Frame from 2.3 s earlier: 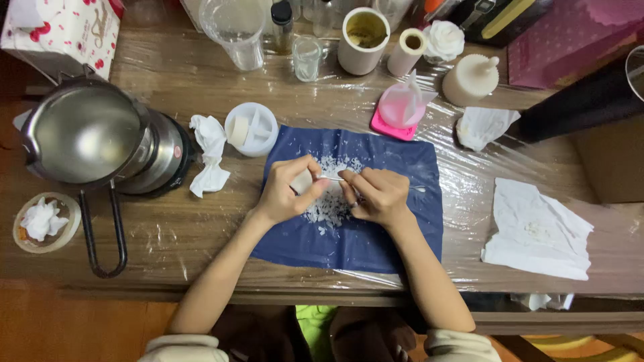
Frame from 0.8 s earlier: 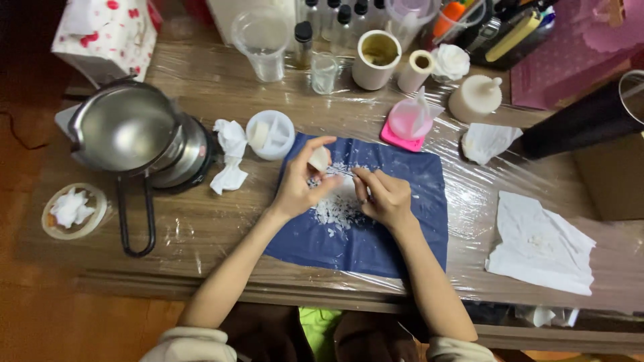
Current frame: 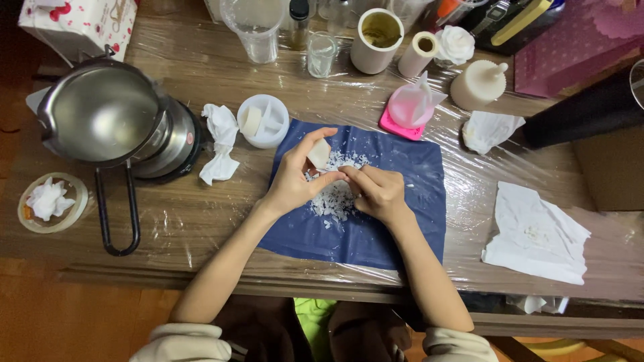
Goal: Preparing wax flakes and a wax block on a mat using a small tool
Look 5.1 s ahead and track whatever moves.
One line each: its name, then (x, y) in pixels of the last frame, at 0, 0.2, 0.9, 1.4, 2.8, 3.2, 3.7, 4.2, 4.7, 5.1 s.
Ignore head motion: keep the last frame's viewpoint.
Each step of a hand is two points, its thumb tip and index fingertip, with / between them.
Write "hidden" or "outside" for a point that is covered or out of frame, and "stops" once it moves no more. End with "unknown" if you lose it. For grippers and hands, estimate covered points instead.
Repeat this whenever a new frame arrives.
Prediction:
small white wax block: (319, 154) (318, 155) (315, 163) (316, 175) (314, 174) (314, 167) (306, 161) (312, 172) (327, 177) (321, 160)
thin metal carving tool: (340, 171) (340, 172) (340, 171) (340, 167) (351, 166) (349, 172) (343, 173) (340, 194) (340, 191) (361, 173)
left hand: (344, 173)/(334, 130) (344, 172)/(334, 135) (345, 172)/(334, 155) (342, 168)/(333, 171) (335, 169)/(338, 167) (333, 163)/(337, 159) (329, 152)/(330, 142) (336, 163)/(338, 166) (343, 174)/(341, 171) (329, 162)/(336, 137)
right hand: (351, 174)/(345, 175) (351, 174)/(346, 174) (355, 176)/(347, 171) (353, 174)/(348, 171) (364, 173)/(352, 164) (357, 175)/(352, 170) (353, 178)/(347, 169) (343, 194)/(341, 190) (346, 193)/(343, 187) (364, 186)/(356, 181)

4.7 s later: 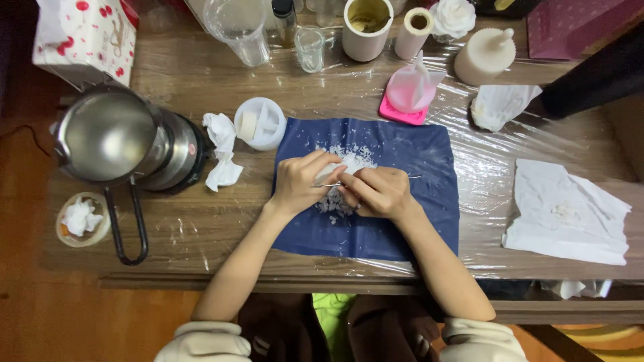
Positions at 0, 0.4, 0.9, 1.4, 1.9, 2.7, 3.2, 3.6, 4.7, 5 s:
small white wax block: (327, 171) (319, 155) (351, 180) (338, 187) hidden hidden hidden (321, 164) (328, 172) (328, 170)
thin metal carving tool: (338, 184) (360, 164) (360, 175) (352, 178) (344, 181) (352, 173) (349, 167) (350, 170) stops
left hand: (343, 166)/(341, 163) (328, 155)/(331, 130) (352, 185)/(345, 182) (351, 184)/(350, 174) (349, 174)/(351, 166) (339, 172)/(340, 169) (327, 169)/(335, 161) (332, 162)/(327, 159) (342, 172)/(346, 162) (338, 169)/(346, 157)
right hand: (344, 185)/(341, 180) (365, 177)/(356, 172) (359, 181)/(362, 173) (369, 160)/(369, 159) (352, 182)/(349, 178) (362, 176)/(356, 169) (369, 190)/(355, 163) (361, 173)/(354, 166) (357, 179)/(351, 168) (355, 175)/(350, 170)

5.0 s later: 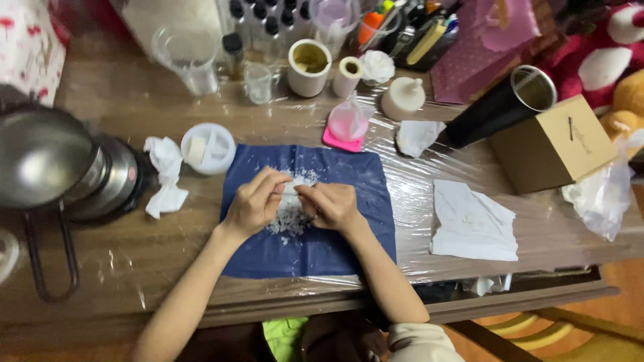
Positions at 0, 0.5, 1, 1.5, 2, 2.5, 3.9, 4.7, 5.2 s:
small white wax block: (275, 192) (275, 187) (272, 187) (266, 193) (273, 200) (279, 202) (280, 204) (271, 202) (262, 173)
thin metal carving tool: (297, 194) (297, 189) (300, 190) (295, 196) (290, 203) hidden hidden hidden (310, 177)
left hand: (285, 191)/(292, 179) (290, 185)/(284, 166) (286, 187)/(288, 171) (288, 184)/(280, 183) (290, 190)/(288, 193) (296, 193)/(294, 198) (296, 193)/(297, 193) (291, 184)/(296, 183) (280, 182)/(266, 157)
right hand: (301, 195)/(297, 191) (305, 197)/(299, 191) (307, 193)/(303, 187) (335, 202)/(332, 207) (300, 202)/(295, 199) (316, 213)/(309, 208) (316, 217)/(313, 211) (326, 201)/(324, 197) (314, 182)/(313, 176)

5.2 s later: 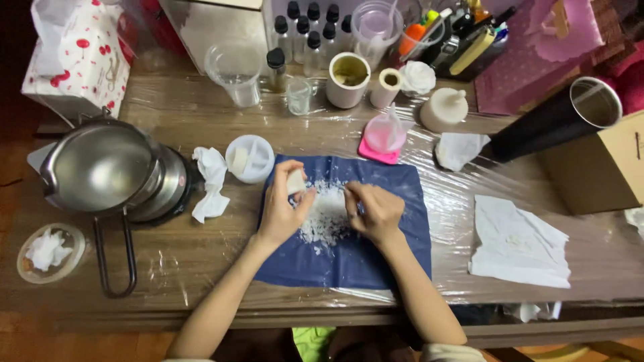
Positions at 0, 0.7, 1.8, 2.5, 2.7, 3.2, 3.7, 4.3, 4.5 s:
small white wax block: (296, 182) (305, 190) (307, 195) (308, 200) (307, 203) (306, 198) (306, 200) (304, 205) (304, 207)
thin metal carving tool: (343, 188) (332, 200) stops
left hand: (313, 191)/(300, 167) (329, 200)/(320, 174) (328, 205)/(324, 184) (326, 205)/(328, 193) (327, 202)/(332, 199) (328, 208)/(326, 187) (327, 209)/(327, 191) (328, 204)/(330, 200) (329, 201)/(328, 204)
right hand: (347, 193)/(346, 187) (332, 200)/(339, 203) (337, 205)/(339, 205) (337, 207)/(340, 208) (338, 204)/(340, 206) (337, 208)/(340, 209) (338, 208)/(340, 209) stops

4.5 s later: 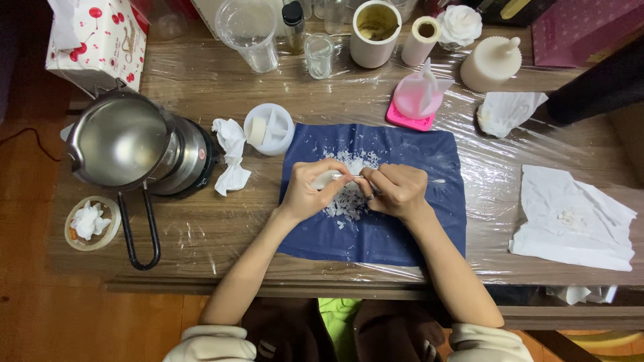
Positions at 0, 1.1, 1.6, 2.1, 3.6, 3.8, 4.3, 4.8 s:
small white wax block: (324, 180) (325, 172) (326, 174) (323, 182) (320, 168) (322, 166) (323, 169) (324, 163)
thin metal carving tool: (356, 177) (353, 181) (354, 179) (355, 176) (349, 171) (353, 169) (355, 185) (354, 193)
left hand: (351, 174)/(350, 176) (348, 179)/(349, 159) (349, 179)/(352, 160) (349, 173)/(352, 177) (337, 175)/(343, 150) (337, 173)/(343, 151) (343, 165)/(336, 165) (339, 159)/(340, 146)
right hand: (363, 176)/(365, 177) (359, 181)/(362, 182) (362, 179)/(364, 178) (365, 176)/(365, 176) (355, 172)/(356, 174) (361, 171)/(359, 170) (358, 186)/(358, 182) (357, 194)/(357, 188)

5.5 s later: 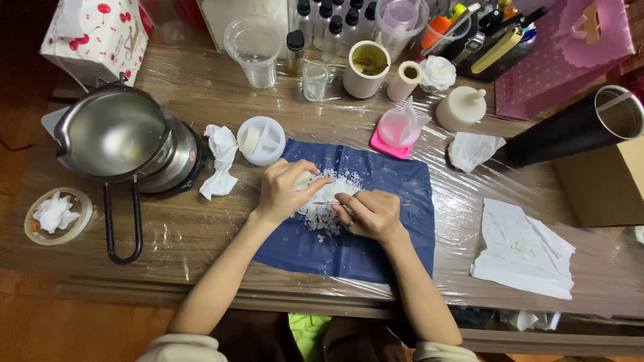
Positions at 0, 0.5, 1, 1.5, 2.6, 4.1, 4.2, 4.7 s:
thin metal carving tool: (336, 203) (331, 207) (329, 196) (328, 197) (337, 185) stops
left hand: (326, 177)/(315, 173) (313, 174)/(305, 148) (313, 170)/(312, 173) (315, 169)/(315, 167) (313, 177)/(318, 176) (316, 182)/(320, 179) (315, 180)/(317, 178) (313, 185)/(321, 167)
right hand: (339, 203)/(339, 199) (335, 208)/(336, 205) (334, 197)/(335, 197) (335, 198)/(335, 199) (343, 189)/(341, 185) (343, 193)/(336, 187) (341, 192)/(335, 188) (342, 189)/(342, 191)

